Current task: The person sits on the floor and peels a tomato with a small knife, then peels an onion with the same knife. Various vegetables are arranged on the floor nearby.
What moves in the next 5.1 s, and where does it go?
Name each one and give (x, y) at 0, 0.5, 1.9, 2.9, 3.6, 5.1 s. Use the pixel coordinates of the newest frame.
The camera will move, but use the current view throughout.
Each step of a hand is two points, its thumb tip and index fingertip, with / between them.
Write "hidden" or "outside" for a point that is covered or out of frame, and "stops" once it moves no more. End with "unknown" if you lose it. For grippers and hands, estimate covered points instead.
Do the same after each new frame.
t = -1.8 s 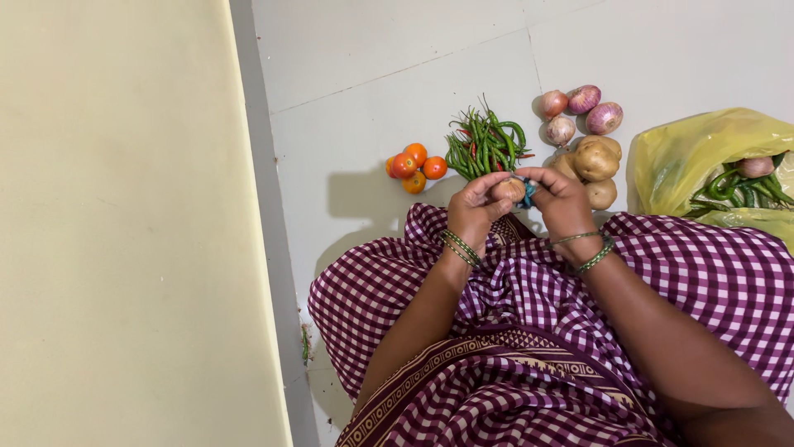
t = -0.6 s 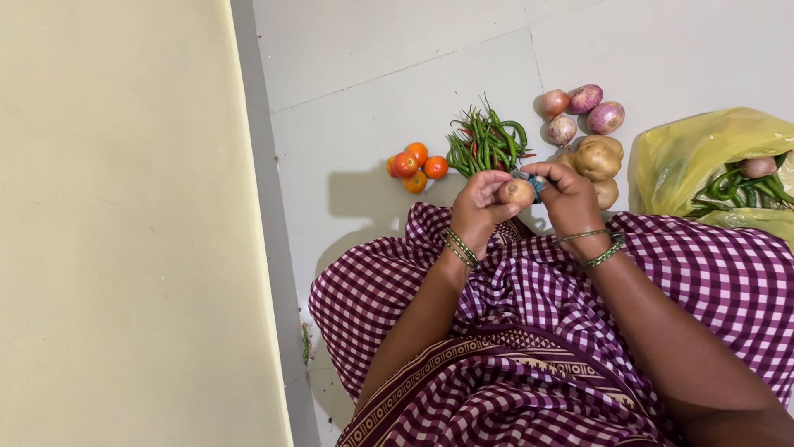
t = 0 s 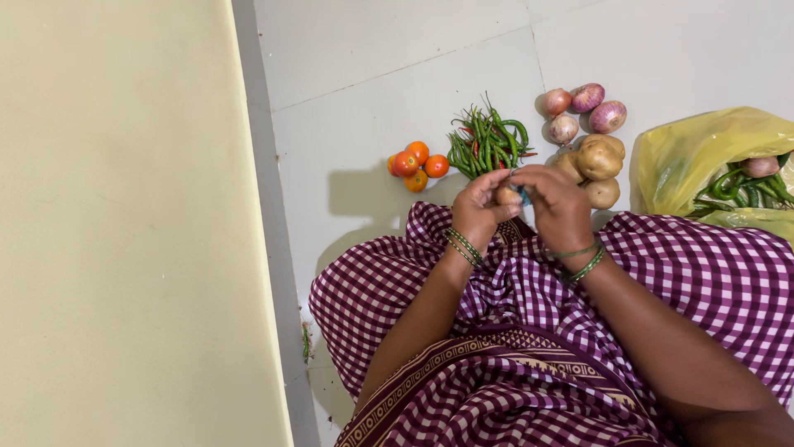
small pale onion: (509, 195) (507, 183) (504, 186) (496, 184) (506, 182) (506, 185)
left hand: (515, 204)/(511, 172) (511, 194)/(505, 166) (512, 195)/(507, 170) (503, 191)/(496, 171) (501, 188)/(498, 167) (512, 197)/(504, 167)

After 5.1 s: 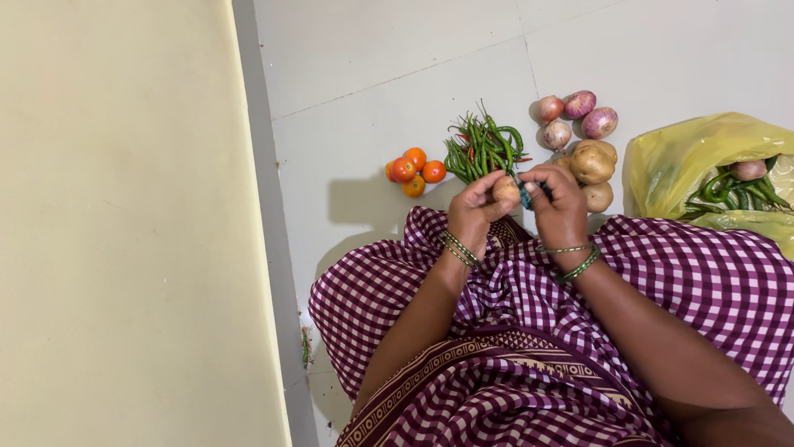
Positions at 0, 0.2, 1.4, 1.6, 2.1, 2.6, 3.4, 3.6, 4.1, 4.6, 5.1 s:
small blue cloth: (527, 194) (535, 187) (530, 197) (525, 198) (525, 200) (524, 201) (526, 202) (528, 201) (510, 205) (528, 200) (509, 207)
left hand: (511, 202)/(504, 173) (514, 207)/(511, 180) (506, 205)/(499, 179) (506, 198)/(498, 174) (513, 214)/(510, 183) (505, 206)/(494, 182) (509, 218)/(508, 193) (508, 214)/(509, 187) (500, 200)/(498, 176) (506, 210)/(502, 183) (500, 203)/(495, 179)
right hand: (527, 185)/(525, 179) (533, 179)/(529, 173) (528, 185)/(521, 177) (524, 188)/(523, 180) (526, 190)/(518, 182) (522, 189)/(519, 184) (523, 187)/(519, 183) (525, 186)/(519, 183) (512, 199)/(512, 188) (526, 186)/(520, 183) (511, 200)/(512, 191)

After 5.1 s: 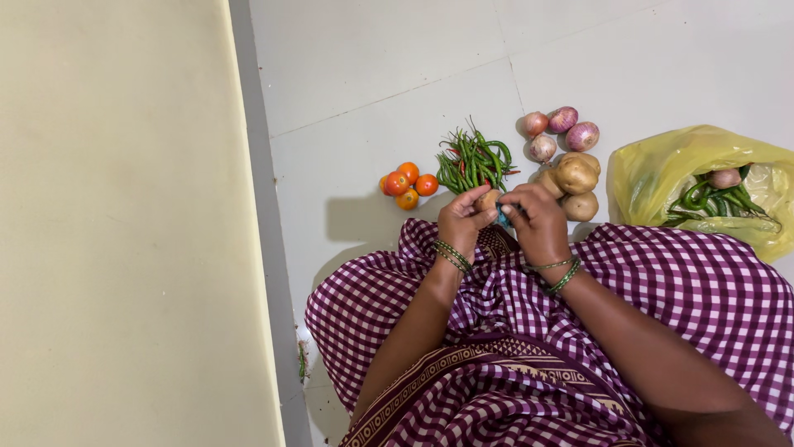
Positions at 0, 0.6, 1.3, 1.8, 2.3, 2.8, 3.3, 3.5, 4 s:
small pale onion: (489, 201) (504, 208) (494, 209) (501, 204) (491, 205) (504, 207) (493, 202) stops
small blue cloth: (504, 215) (524, 209) (509, 214) (522, 209) (505, 217) (525, 210) (507, 217) (510, 213) (520, 208)
right hand: (505, 208)/(506, 199) (521, 194)/(515, 191) (511, 204)/(509, 197) (520, 194)/(516, 190) (508, 208)/(510, 201) (521, 193)/(516, 191) (509, 207)/(510, 199) (510, 202)/(511, 196) (520, 193)/(517, 190)

